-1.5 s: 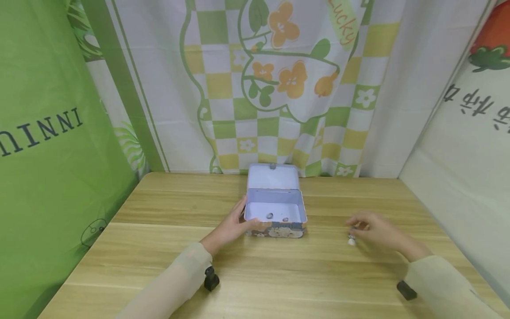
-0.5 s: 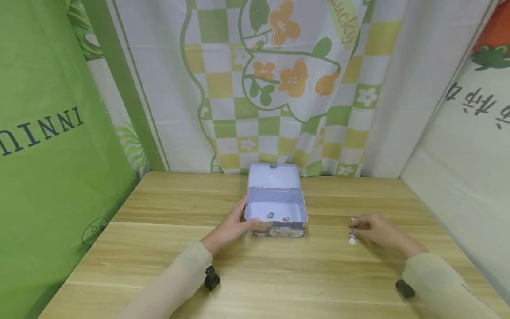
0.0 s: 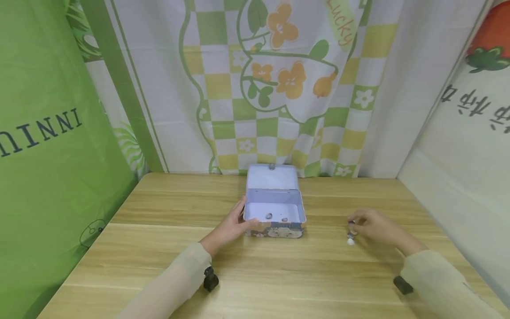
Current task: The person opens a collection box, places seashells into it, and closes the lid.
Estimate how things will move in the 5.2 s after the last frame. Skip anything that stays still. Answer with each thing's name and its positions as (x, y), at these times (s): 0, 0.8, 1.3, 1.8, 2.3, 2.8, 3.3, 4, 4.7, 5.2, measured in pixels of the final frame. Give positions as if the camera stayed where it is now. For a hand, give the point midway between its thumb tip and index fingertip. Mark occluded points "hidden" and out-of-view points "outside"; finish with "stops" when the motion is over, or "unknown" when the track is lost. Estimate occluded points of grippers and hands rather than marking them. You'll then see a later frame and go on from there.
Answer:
gray and white seashell: (351, 226) (322, 208) (296, 204) (285, 202) (284, 214) (276, 212) stops
right hand: (349, 223) (322, 207) (297, 204) (286, 203) (286, 204) (288, 204) (298, 205) (326, 218) (347, 239) (349, 241)

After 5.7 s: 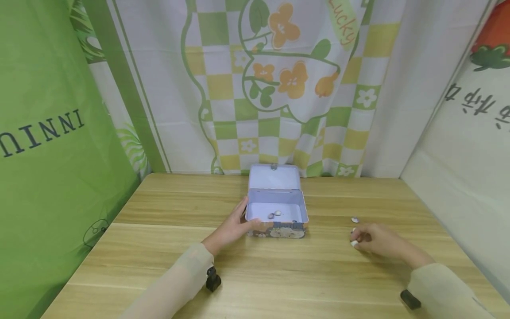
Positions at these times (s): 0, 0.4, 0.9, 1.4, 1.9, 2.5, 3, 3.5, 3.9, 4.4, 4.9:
small white seashell: (354, 243) (353, 243) (347, 236) (330, 219) (312, 209) (295, 205) hidden hidden hidden hidden hidden
right hand: (353, 242) (352, 244) (347, 235) (330, 219) (313, 210) (297, 207) (292, 204) (296, 206) (305, 203) (326, 203) (347, 206)

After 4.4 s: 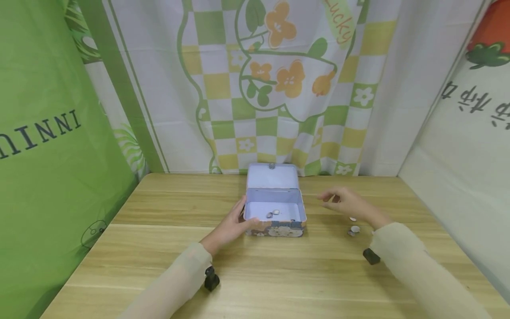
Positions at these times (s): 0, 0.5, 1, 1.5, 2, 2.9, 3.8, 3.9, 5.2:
white seashell with dark edge: (353, 219) (353, 219) (353, 219) (352, 217) (351, 217) (342, 205) (316, 198) (310, 198) (287, 201)
right hand: (324, 202) (344, 205) (351, 215) (352, 218) (350, 217) (342, 205) (318, 199) (312, 199) (290, 201)

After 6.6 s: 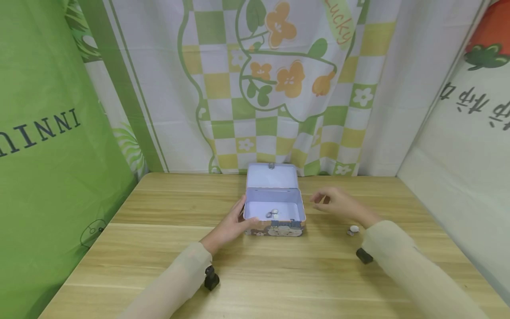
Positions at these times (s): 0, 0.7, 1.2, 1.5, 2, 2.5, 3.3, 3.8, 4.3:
round white seashell: (354, 229) (354, 229) (354, 229) (354, 228) (354, 229) (354, 229) (351, 218) (339, 212) (318, 203)
right hand: (316, 204) (345, 212) (354, 222) (354, 228) (353, 230) (354, 230) (350, 219) (340, 212) (320, 205)

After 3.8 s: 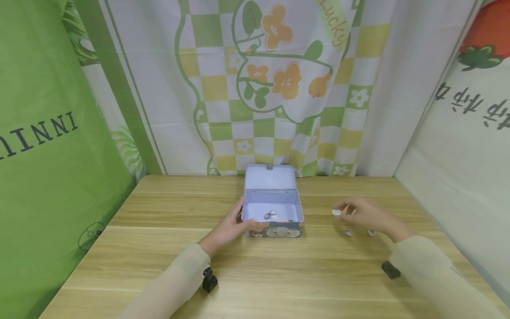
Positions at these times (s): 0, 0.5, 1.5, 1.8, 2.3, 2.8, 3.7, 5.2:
round white seashell: (336, 212) (316, 204) (290, 201) (288, 202) (285, 203) hidden hidden hidden
right hand: (338, 212) (317, 205) (293, 202) (291, 204) (287, 204) (288, 205) (307, 207) (344, 231)

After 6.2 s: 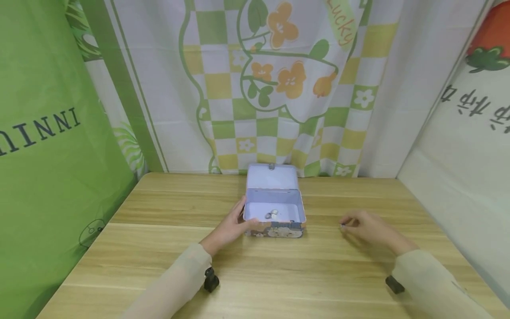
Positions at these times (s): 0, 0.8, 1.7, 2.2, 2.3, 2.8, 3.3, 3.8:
small purple seashell: (343, 225) (326, 210) (295, 200) (287, 201) (286, 201) (285, 202) (288, 218) (288, 218)
right hand: (342, 225) (326, 211) (296, 202) (288, 203) (288, 203) (287, 203) (288, 203) (296, 206)

